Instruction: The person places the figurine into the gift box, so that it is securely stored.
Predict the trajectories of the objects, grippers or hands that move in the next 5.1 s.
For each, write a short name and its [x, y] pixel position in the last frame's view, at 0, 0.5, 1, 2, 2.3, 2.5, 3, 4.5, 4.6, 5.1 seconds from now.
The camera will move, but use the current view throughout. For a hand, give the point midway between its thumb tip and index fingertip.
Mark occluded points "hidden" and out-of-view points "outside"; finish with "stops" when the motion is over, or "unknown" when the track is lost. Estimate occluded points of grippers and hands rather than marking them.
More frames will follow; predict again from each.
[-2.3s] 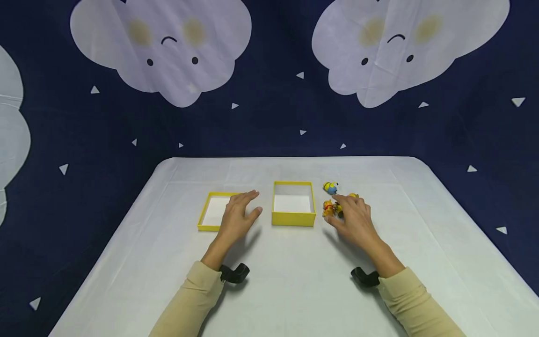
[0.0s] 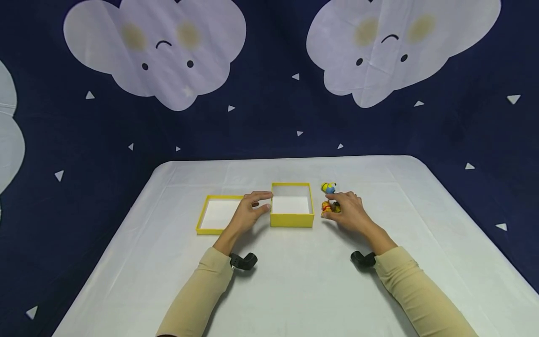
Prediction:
orange Winnie the Pooh figurine: [326, 208] [326, 208] [328, 208] [329, 209] [328, 209] [328, 208] [329, 205] [312, 197] [311, 198] [304, 200]
right hand: [326, 205] [325, 206] [326, 208] [329, 208] [328, 208] [328, 206] [328, 202] [312, 197] [310, 197] [303, 198]

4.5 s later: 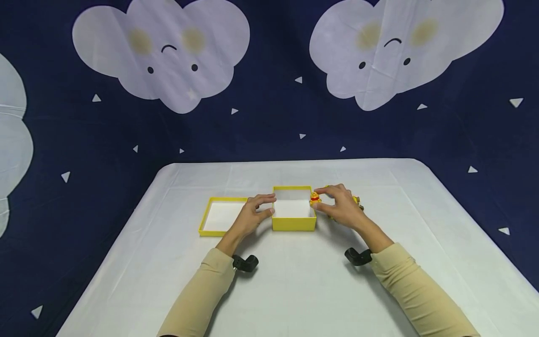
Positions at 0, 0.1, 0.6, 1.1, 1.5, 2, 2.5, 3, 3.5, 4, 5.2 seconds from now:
orange Winnie the Pooh figurine: [315, 199] [313, 200] [307, 202] [300, 203] [296, 204] [292, 205] [287, 206] [285, 207] [283, 209] [282, 211] [282, 213]
right hand: [314, 199] [313, 199] [306, 200] [300, 201] [296, 203] [292, 204] [287, 206] [283, 207] [282, 208] [281, 209] [282, 213]

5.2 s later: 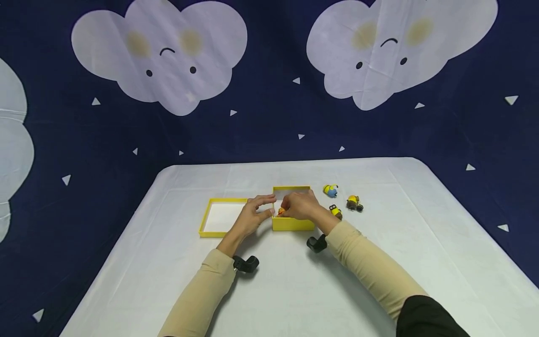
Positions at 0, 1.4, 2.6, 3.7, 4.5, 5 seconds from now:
right hand: [282, 213] [285, 214] [284, 214] [282, 215] [287, 208] [300, 201]

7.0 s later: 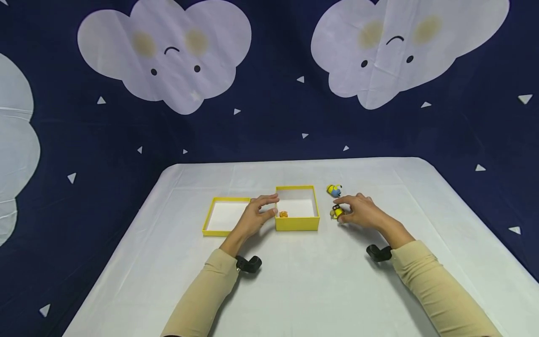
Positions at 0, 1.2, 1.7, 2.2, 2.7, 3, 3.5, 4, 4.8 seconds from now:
yellow minion figurine with black goggles: [338, 213] [339, 213] [338, 210] [329, 200] [319, 197] [314, 198] [309, 200] [305, 204] [304, 210]
right hand: [338, 212] [339, 213] [338, 209] [328, 201] [319, 198] [313, 198] [308, 200] [304, 205] [304, 210]

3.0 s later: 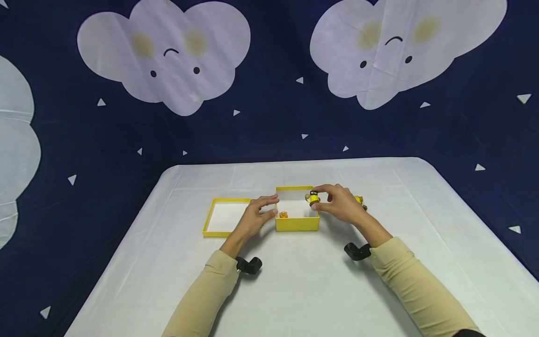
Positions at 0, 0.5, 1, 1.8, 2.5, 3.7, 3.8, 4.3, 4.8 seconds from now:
yellow minion figurine with black goggles: [313, 198] [308, 200] [305, 205] [304, 211] stops
right hand: [313, 199] [307, 201] [304, 206] [304, 211] [305, 214] [305, 216] [305, 216] [304, 213] [303, 206]

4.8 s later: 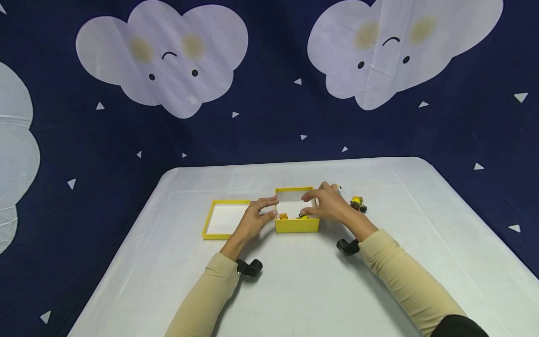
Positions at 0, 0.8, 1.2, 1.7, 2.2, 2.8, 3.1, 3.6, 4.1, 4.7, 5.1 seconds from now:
yellow minion figurine in dark brown outfit: [357, 203] [357, 203] [357, 203] [357, 203] [357, 203] [356, 203] [355, 203] [352, 203] [351, 201] [350, 202] [341, 198]
right hand: [303, 207] [323, 192] [336, 190] [351, 191] [360, 195] [362, 200] [361, 201] [358, 200] [354, 198] [353, 197] [345, 195]

